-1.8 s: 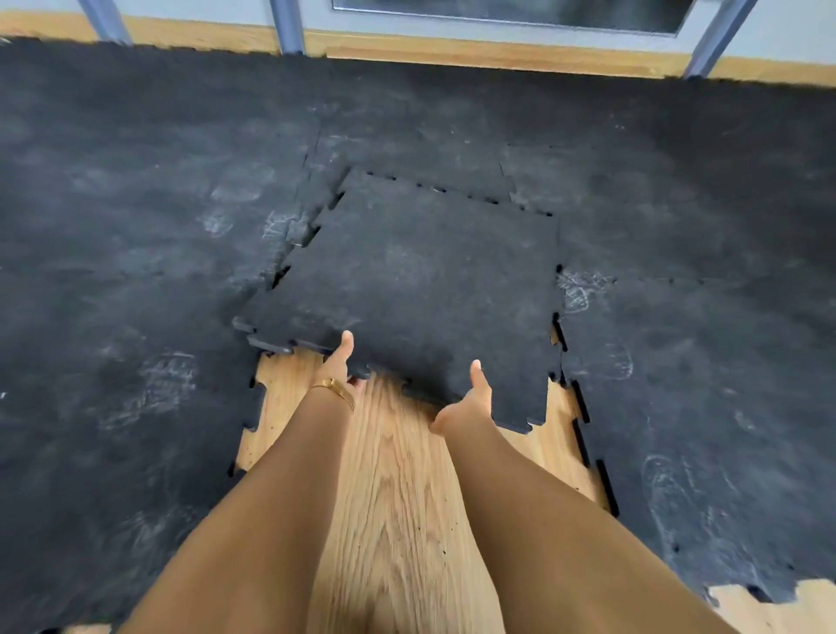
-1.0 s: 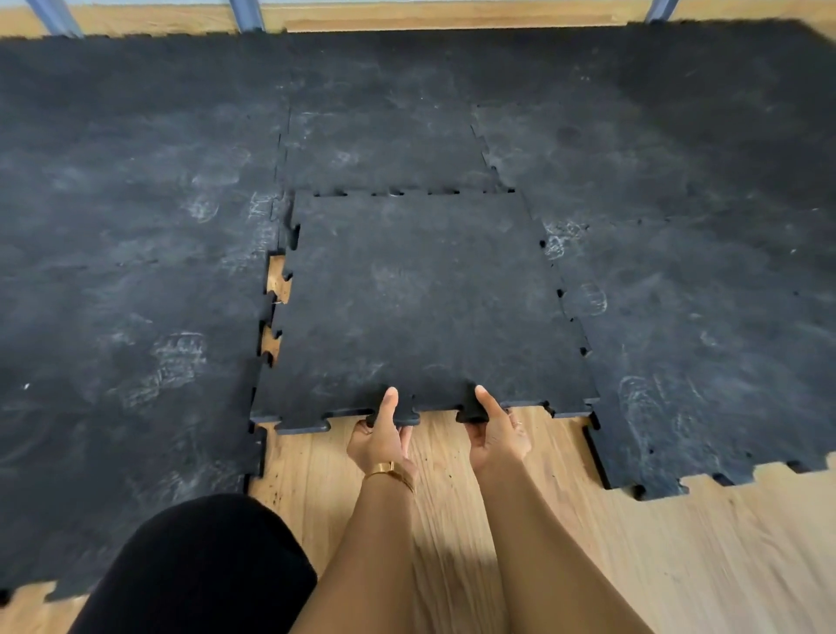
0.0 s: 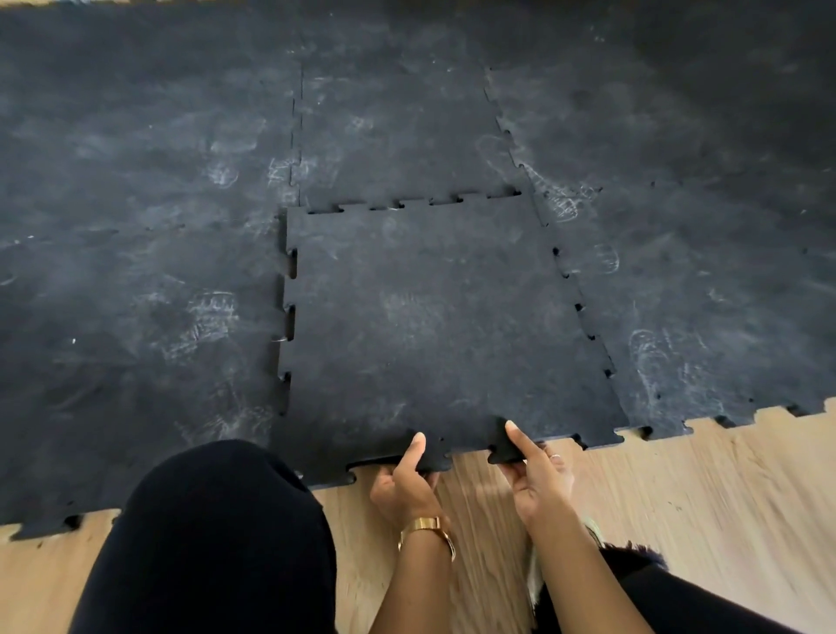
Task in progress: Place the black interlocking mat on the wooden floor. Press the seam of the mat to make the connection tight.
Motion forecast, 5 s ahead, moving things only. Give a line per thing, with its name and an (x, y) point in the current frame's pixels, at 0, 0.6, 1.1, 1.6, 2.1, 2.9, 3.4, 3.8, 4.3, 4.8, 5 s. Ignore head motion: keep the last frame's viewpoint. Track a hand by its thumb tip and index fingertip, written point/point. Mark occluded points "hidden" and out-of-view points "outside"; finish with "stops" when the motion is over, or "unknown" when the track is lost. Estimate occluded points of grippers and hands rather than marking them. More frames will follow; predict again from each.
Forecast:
black interlocking rubber mat tile: (428, 320) (417, 325) (408, 326) stops
left hand: (426, 440)/(412, 452) (427, 421)/(404, 442) (490, 318)/(461, 290) (485, 291)/(449, 278) (486, 290)/(450, 268) (484, 290)/(448, 271) (485, 291)/(448, 272) (497, 257)/(469, 249) (511, 240)/(486, 214) (502, 237)/(481, 231) (504, 231)/(489, 232)
right hand: (503, 431)/(516, 431) (518, 432)/(536, 455) (598, 309)/(614, 304) (591, 312)/(621, 295) (612, 303)/(643, 297) (603, 291)/(636, 299) (619, 293)/(635, 307) (614, 296)/(635, 306) (555, 221)/(567, 209) (517, 250)/(529, 221) (516, 251)/(528, 224)

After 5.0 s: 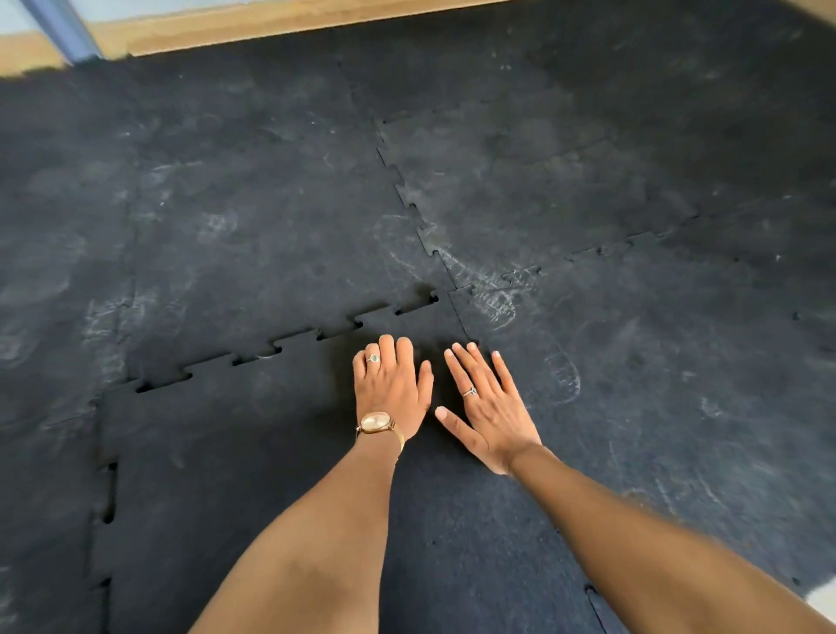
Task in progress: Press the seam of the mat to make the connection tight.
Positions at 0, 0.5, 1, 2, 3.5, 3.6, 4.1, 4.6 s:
left hand: (420, 366)/(401, 367) (419, 358)/(395, 320) (415, 354)/(396, 318) (387, 352)/(364, 314) (306, 379)/(262, 351) stops
right hand: (439, 405)/(451, 352) (443, 435)/(445, 366) (421, 304)/(433, 262) (414, 328)/(419, 277) (376, 252)/(377, 230) (374, 251)/(375, 230) (313, 278)/(335, 237) (323, 274)/(347, 231)

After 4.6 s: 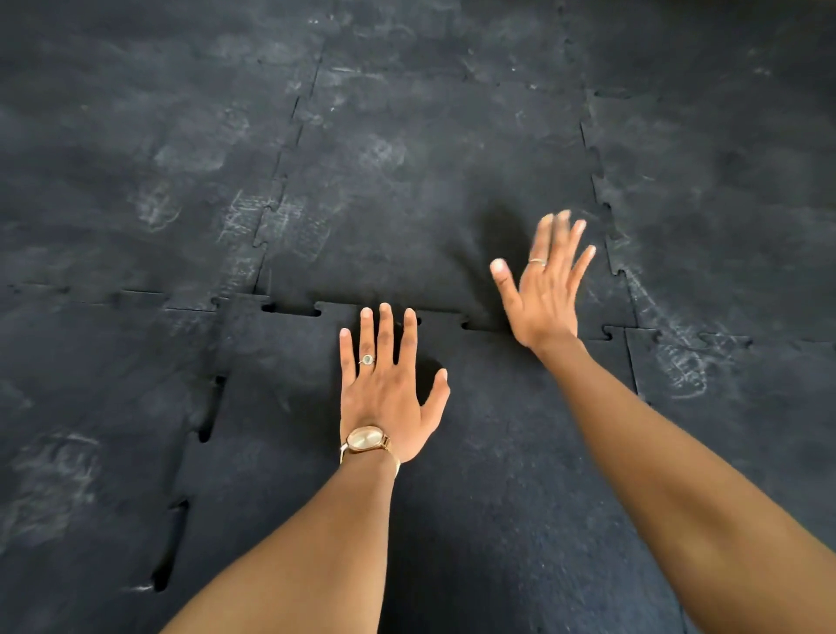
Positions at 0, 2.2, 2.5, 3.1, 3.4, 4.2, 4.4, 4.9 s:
left hand: (440, 369)/(405, 313) (435, 230)/(425, 191) (403, 264)/(372, 223) (357, 223)/(317, 179) (371, 266)/(339, 222) (265, 174)/(215, 129) (326, 259)/(273, 219) (376, 255)/(335, 219)

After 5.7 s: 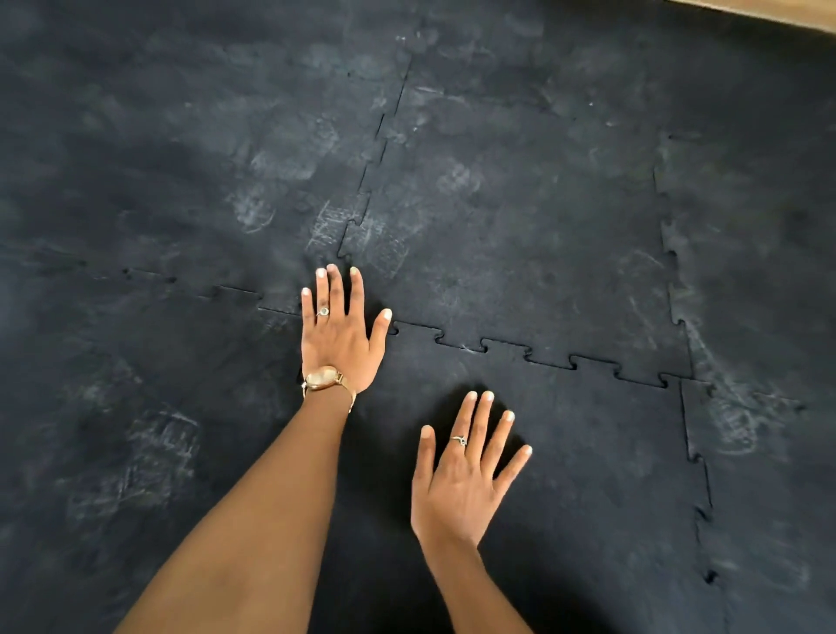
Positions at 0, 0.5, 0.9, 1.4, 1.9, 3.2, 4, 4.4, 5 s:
left hand: (382, 312)/(349, 274) (318, 359)/(241, 275) (350, 369)/(329, 319) (326, 437)/(279, 381) (348, 356)/(313, 298) (274, 542)/(257, 448) (328, 577)/(292, 489) (323, 619)/(295, 539) outside
right hand: (432, 430)/(473, 400) (397, 445)/(429, 405) (400, 446)/(430, 406) (397, 444)/(430, 403) (400, 444)/(433, 404) outside/(386, 589) outside/(433, 597) stops

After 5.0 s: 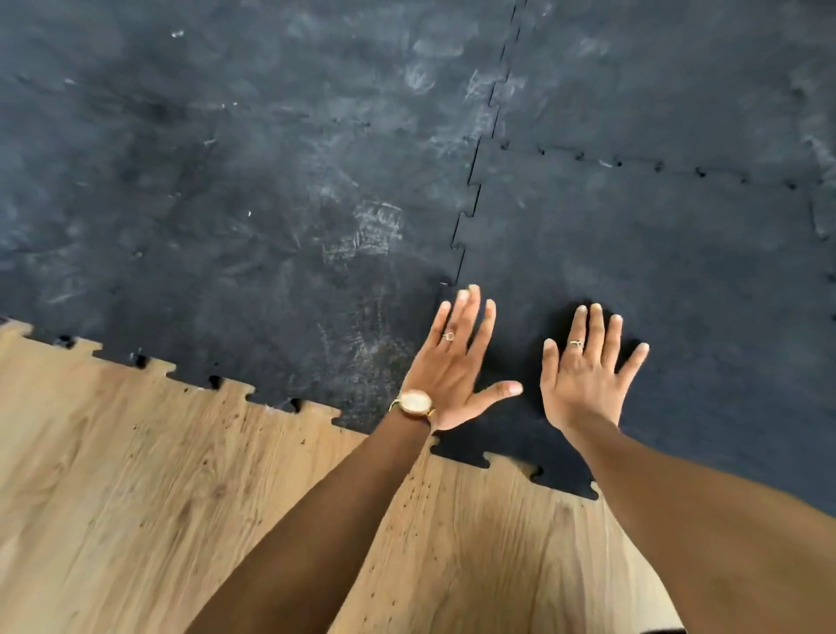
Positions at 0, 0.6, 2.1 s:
left hand: (511, 355)/(488, 289) (510, 352)/(493, 286) (510, 327)/(497, 285)

